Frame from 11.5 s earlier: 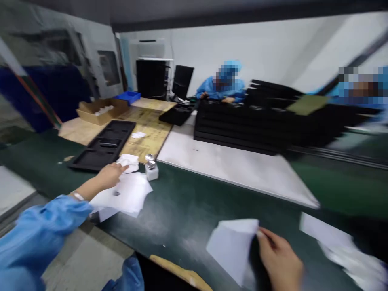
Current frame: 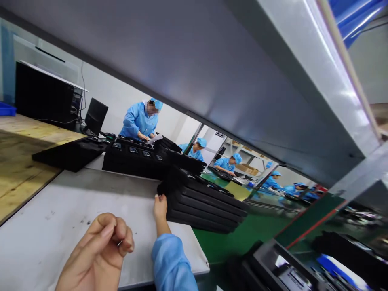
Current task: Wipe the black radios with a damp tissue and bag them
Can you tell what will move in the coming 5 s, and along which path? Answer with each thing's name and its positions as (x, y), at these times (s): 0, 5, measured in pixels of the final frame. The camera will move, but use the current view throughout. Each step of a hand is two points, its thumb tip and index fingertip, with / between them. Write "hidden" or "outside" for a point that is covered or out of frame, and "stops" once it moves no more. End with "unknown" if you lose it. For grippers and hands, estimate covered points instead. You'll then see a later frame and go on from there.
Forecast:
stack of black foam trays: (201, 202) (278, 250)
right hand: (155, 194)/(158, 193) outside

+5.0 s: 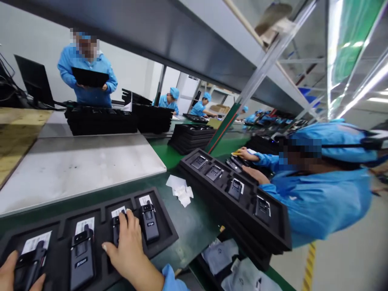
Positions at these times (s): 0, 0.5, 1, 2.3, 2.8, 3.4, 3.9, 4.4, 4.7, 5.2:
black foam tray: (91, 247) (103, 259) (90, 255) stops
black radio: hidden (40, 269) (43, 240) (35, 252) stops
black radio: (119, 230) (122, 232) (120, 210) (118, 213) stops
crumpled white tissue: (183, 194) (183, 194) (183, 194) (183, 194) (183, 194) (182, 194) (182, 203) (182, 205) (182, 206) (182, 214)
right hand: (106, 248)/(120, 215) (111, 242)/(122, 218) (108, 216)/(122, 196) (159, 209)/(163, 201) (188, 204)/(189, 203) (180, 196)/(185, 196) (192, 208)/(189, 208) (191, 204)/(193, 207) (187, 199)/(190, 203) (191, 209)/(193, 211)

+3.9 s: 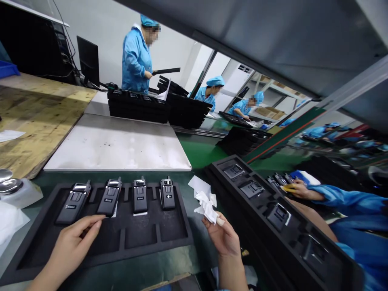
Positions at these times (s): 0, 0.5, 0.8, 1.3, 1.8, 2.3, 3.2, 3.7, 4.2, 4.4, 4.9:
crumpled white tissue: (206, 208) (203, 208) (202, 209) (202, 218) (200, 218) (154, 237) (118, 231) (76, 230) (55, 218) (57, 218) (22, 188)
left hand: (101, 225)/(103, 219) (124, 231)/(127, 229) (123, 228)/(125, 226) (124, 228)/(125, 225) (126, 229)/(129, 227) (155, 232)/(153, 227) (108, 244)/(117, 224) (65, 233)/(72, 207) (20, 195)/(3, 191) (23, 193)/(10, 188) (15, 198)/(2, 186)
right hand: (218, 217)/(212, 215) (214, 211)/(215, 214) (210, 204)/(212, 209) (215, 217)/(215, 219) (207, 216)/(209, 219) (165, 229)/(168, 226) (120, 234)/(122, 225) (77, 230)/(78, 227) (52, 227)/(54, 217) (57, 223)/(56, 217) (22, 191)/(20, 187)

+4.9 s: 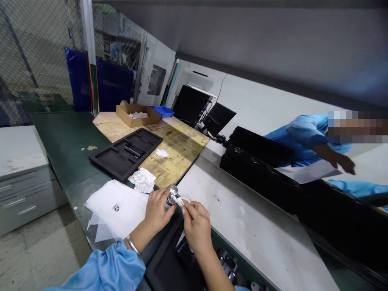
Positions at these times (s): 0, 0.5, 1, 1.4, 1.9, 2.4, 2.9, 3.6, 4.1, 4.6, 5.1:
black radio: (184, 251) (184, 251) (201, 241) (197, 262) (193, 277) (193, 259) (198, 242) stops
black radio: (227, 267) (227, 267) (227, 267) (227, 267) (227, 267) (227, 267) (230, 270) outside outside (203, 263) (203, 263)
crumpled white tissue: (182, 202) (174, 197) (232, 256) (260, 289) (203, 268) (229, 264) outside outside outside outside outside
left hand: (172, 203)/(172, 191) (148, 193)/(152, 184) (202, 247)/(199, 217) (199, 271)/(205, 231) (194, 286)/(200, 242) (198, 268)/(201, 228) (240, 285)/(238, 244) outside/(237, 280) outside/(240, 283) outside/(260, 258) outside
right hand: (184, 207)/(180, 200) (173, 201)/(169, 195) (234, 256)/(226, 247) outside/(253, 281) (227, 278)/(209, 269) (246, 279)/(226, 266) outside outside outside outside outside

